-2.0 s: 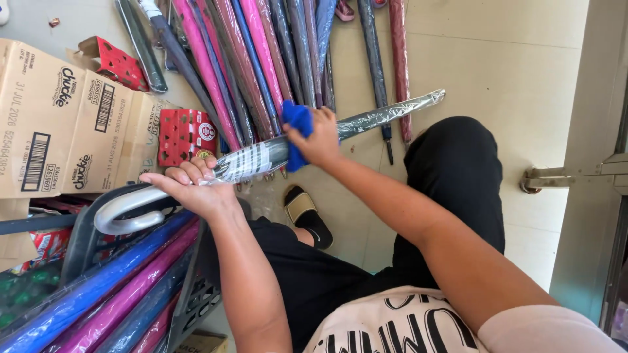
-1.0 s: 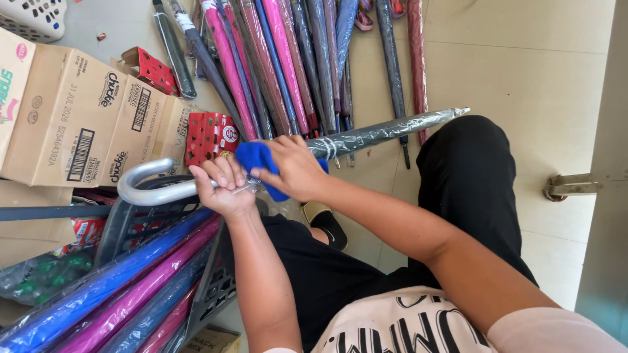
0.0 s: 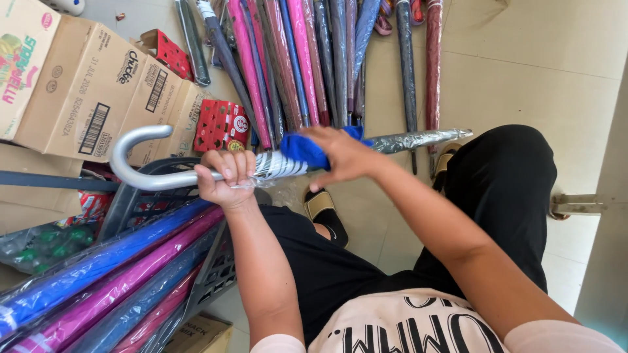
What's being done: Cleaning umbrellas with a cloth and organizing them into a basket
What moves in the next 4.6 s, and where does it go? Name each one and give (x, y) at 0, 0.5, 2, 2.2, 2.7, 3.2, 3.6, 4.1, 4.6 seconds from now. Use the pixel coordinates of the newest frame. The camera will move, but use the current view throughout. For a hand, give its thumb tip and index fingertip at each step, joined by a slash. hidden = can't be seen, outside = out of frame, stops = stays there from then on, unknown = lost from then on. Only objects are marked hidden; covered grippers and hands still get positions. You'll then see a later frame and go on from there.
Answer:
dark green umbrella with silver hook handle: (285, 163) (287, 160) (293, 166) (294, 159) (206, 133) (216, 157) (204, 165) (244, 149) (218, 161)
blue cleaning cloth: (309, 149) (318, 148) (330, 159) (365, 146) (309, 123) (402, 72) (502, 25) (310, 136) (384, 81)
left hand: (191, 167)/(224, 179) (205, 157)/(234, 166) (165, 174)/(193, 189) (161, 171)/(192, 180) (185, 152)/(201, 99) (142, 174)/(171, 166) (143, 178)/(175, 173) (196, 132)/(221, 128) (166, 163)/(180, 148)
right hand: (310, 175)/(303, 130) (318, 169)/(313, 140) (322, 185)/(318, 145) (360, 162)/(356, 137) (317, 124)/(311, 109) (411, 69)/(395, 52) (478, 24)/(511, 4) (318, 178)/(281, 134) (394, 82)/(379, 60)

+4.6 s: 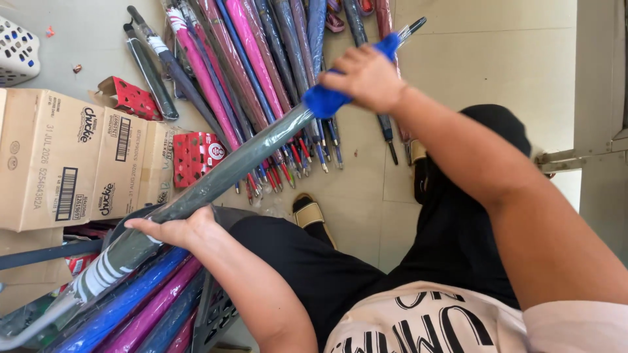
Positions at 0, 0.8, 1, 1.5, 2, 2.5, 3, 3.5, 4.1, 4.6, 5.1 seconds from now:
dark green umbrella with silver hook handle: (182, 207) (196, 160) (196, 125) (168, 86) (268, 184) (280, 197) (280, 207) (271, 217) (285, 214) (285, 216) (282, 219)
blue cleaning cloth: (334, 93) outside outside outside outside (314, 74) (334, 30) (358, 19) (326, 102) (328, 50) (324, 86)
left hand: (127, 222)/(144, 199) (216, 138)/(202, 140) (225, 111)/(198, 108) (205, 90)/(193, 92) (287, 188)/(274, 193) (288, 213)/(276, 213) (286, 227)/(275, 223) (281, 231)/(271, 228) (286, 233)/(275, 230) (288, 234)/(278, 230) (291, 230)/(281, 228)
right hand: (344, 92)/(323, 75) outside (416, 4)/outside (385, 5)/outside (338, 12)/outside (297, 78)/(289, 72) (323, 35)/(321, 16) outside (320, 121)/(301, 112) (325, 58)/(326, 37) (311, 63)/(312, 73)

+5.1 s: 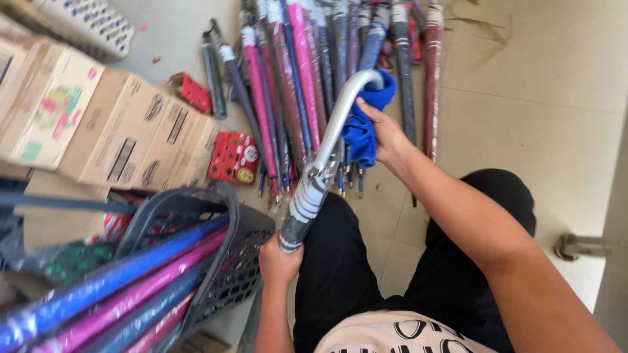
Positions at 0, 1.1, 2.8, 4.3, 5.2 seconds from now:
dark green umbrella with silver hook handle: (293, 231) outside (44, 327) (193, 225) (193, 225)
blue cleaning cloth: (363, 123) (366, 101) (370, 96) (553, 35) (544, 31)
navy blue umbrella with silver hook handle: (403, 74) (403, 74) (403, 74) (403, 74) (400, 33)
left hand: (299, 244)/(290, 239) outside outside (376, 176)/(372, 171) (417, 181)/(404, 177)
right hand: (357, 101)/(355, 109) (366, 78)/(351, 87) (363, 84)/(362, 77) (579, 15)/(557, 5) (579, 17)/(570, 9)

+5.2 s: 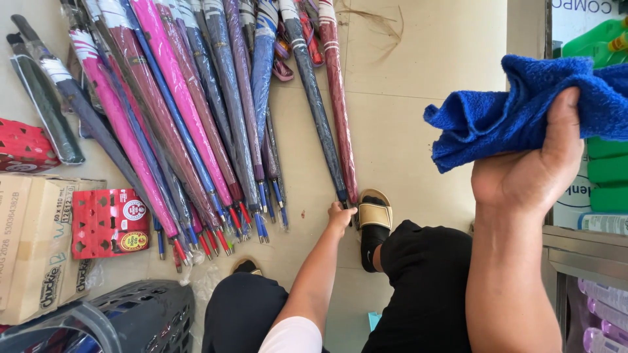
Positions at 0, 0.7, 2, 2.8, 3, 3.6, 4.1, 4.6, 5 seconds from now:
blue cleaning cloth: (520, 110) (510, 112) (423, 104) (272, 154) (295, 147) (251, 197) (313, 144) (390, 183) (398, 157)
navy blue umbrella with silver hook handle: (310, 83) (312, 81) (265, 70) hidden hidden hidden (80, 195) (145, 269) outside
left hand: (354, 208)/(339, 201) (350, 194)/(343, 188) (303, 194)/(294, 207) (294, 278)/(277, 270) (289, 273)/(282, 293) (282, 278)/(273, 293) (194, 267)/(166, 222) outside outside
right hand: (577, 104)/(554, 80) (548, 105)/(537, 84) (418, 92)/(426, 88) (267, 152)/(279, 128) (283, 148)/(297, 116) (228, 225)/(236, 168) (282, 171)/(295, 139) (400, 198)/(382, 169) (404, 176)/(391, 152)

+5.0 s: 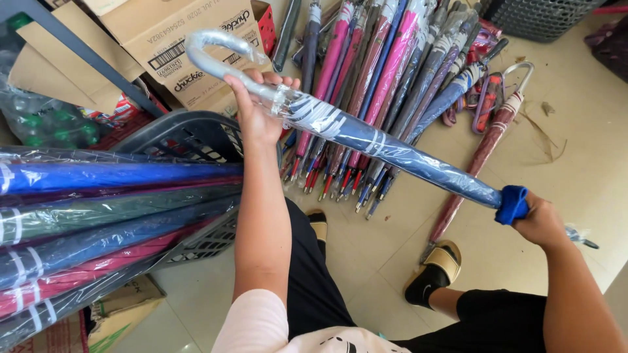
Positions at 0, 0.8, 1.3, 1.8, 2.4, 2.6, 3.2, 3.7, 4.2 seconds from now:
blue cleaning cloth: (512, 204) (455, 222) (464, 234) (360, 140) (405, 187) (421, 204) (384, 160) (403, 169) (395, 166)
navy blue umbrella with silver hook handle: (383, 147) (364, 161) (367, 168) (423, 177) (385, 167) (372, 168) (442, 196) (414, 184) (423, 178)
left hand: (225, 83)/(257, 82) (242, 82)/(276, 89) (263, 85)/(296, 98) (323, 88)/(350, 107) (294, 82)/(325, 100) (277, 82)/(310, 101) (315, 96)/(351, 117) (329, 91)/(378, 92) (361, 100)/(382, 128)
right hand: (509, 220)/(509, 198) (451, 237)/(455, 220) (468, 243)/(464, 223) (343, 180)/(372, 101) (397, 213)/(412, 178) (420, 224)/(427, 193) (369, 179)/(397, 126) (391, 193)/(392, 168) (377, 174)/(407, 119)

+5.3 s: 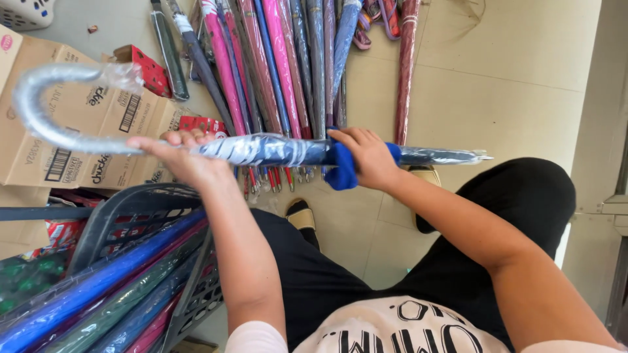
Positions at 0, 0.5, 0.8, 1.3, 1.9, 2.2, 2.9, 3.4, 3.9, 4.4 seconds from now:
blue cleaning cloth: (345, 165) (356, 132) (399, 105) (355, 121) (362, 109) (442, 84) (530, 20) (331, 109) (346, 113) (420, 97)
navy blue umbrella with silver hook handle: (294, 152) (294, 133) (265, 126) (202, 109) (207, 120) (205, 131) (186, 140) (205, 122) (187, 147) (191, 147)
left hand: (127, 148)/(175, 142) (120, 143)/(164, 133) (80, 163)/(124, 135) (163, 108)/(193, 90) (175, 99)/(203, 114) (131, 123)/(161, 134) (89, 154)/(123, 153) (166, 112)/(194, 118) (107, 155)/(142, 149) (122, 146)/(152, 149)
right hand: (339, 166)/(333, 129) (360, 131)/(351, 109) (399, 112)/(407, 103) (360, 140)/(360, 114) (373, 117)/(361, 95) (438, 84)/(443, 76) (558, 2)/outside (335, 131)/(325, 87) (359, 118)/(354, 92) (424, 107)/(429, 82)

